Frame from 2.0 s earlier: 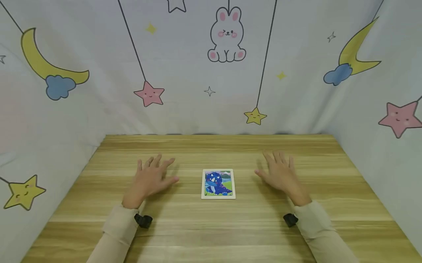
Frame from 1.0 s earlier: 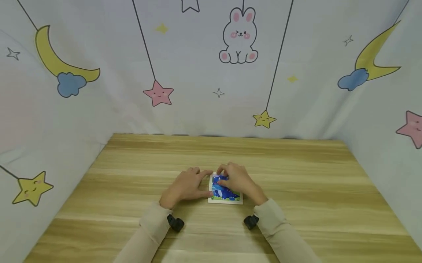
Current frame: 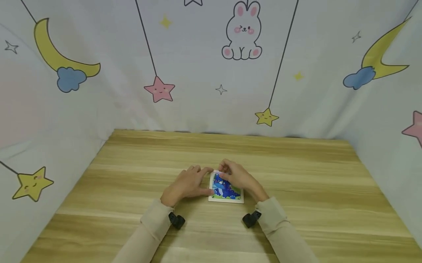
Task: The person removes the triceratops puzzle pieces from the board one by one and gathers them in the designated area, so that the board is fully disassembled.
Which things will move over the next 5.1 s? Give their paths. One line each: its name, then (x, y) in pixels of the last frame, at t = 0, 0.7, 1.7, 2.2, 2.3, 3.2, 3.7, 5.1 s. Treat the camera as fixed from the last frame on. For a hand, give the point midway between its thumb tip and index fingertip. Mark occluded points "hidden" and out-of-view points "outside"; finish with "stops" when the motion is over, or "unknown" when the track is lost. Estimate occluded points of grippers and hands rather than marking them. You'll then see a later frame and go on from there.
pink and blue corner puzzle piece: (219, 176) (256, 174) stops
blue dinosaur frill puzzle piece: (226, 177) (226, 177) (227, 176) (227, 176) (227, 175) (229, 176) (232, 174) (271, 172)
right hand: (216, 173) (251, 169) (224, 177) (223, 175) (224, 174) (228, 172) (231, 170) (259, 163)

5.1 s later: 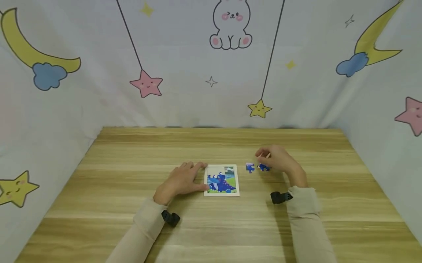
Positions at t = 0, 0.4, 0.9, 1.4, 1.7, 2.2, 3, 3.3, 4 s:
mountain and lake corner puzzle piece: (229, 172) (229, 172) (229, 169) (237, 166) (262, 163) (279, 168) stops
right hand: (253, 158) (223, 169) (222, 169) (234, 161) (256, 157) (273, 162) (244, 160) (215, 175) (210, 179)

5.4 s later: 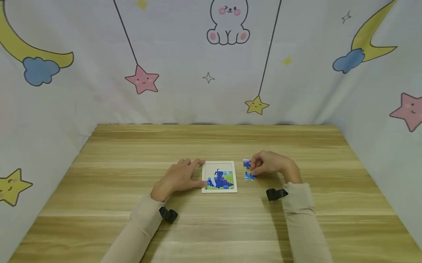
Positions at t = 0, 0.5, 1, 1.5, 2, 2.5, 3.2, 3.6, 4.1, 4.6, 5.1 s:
dark blue dinosaur body puzzle piece: (219, 176) (219, 176) (219, 175) (222, 176) (261, 176) (265, 177) (262, 178) (266, 177) hidden hidden hidden
right hand: (248, 171) (227, 170) (215, 176) (221, 168) (256, 168) (260, 168) (257, 170) (258, 168) (225, 177) stops

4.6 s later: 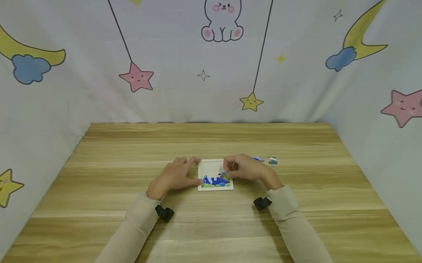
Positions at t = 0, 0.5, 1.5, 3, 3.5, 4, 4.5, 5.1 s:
green grass and water puzzle piece: (224, 175) (224, 174) (224, 171) (225, 173) (251, 165) (277, 171) stops
left hand: (199, 170) (199, 170) (200, 169) (217, 191) (217, 190) (205, 172) (201, 170) (201, 170)
right hand: (223, 173) (221, 172) (220, 167) (222, 169) (247, 161) (272, 168) (234, 162) (206, 178)

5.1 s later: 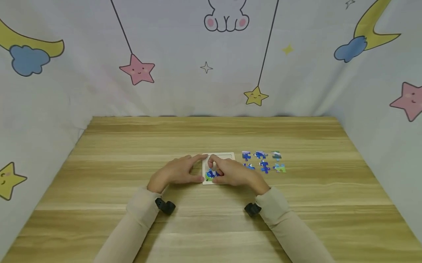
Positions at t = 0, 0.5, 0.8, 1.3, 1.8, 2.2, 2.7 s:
dinosaur front foot corner puzzle piece: (210, 175) (229, 164) (249, 175) (251, 181) stops
dinosaur hind leg puzzle piece: (220, 176) (220, 176) (220, 176) (220, 176) (218, 175) (245, 166) (268, 182)
right hand: (208, 174) (228, 162) (247, 172) (238, 170) (218, 175) (244, 165) (263, 175)

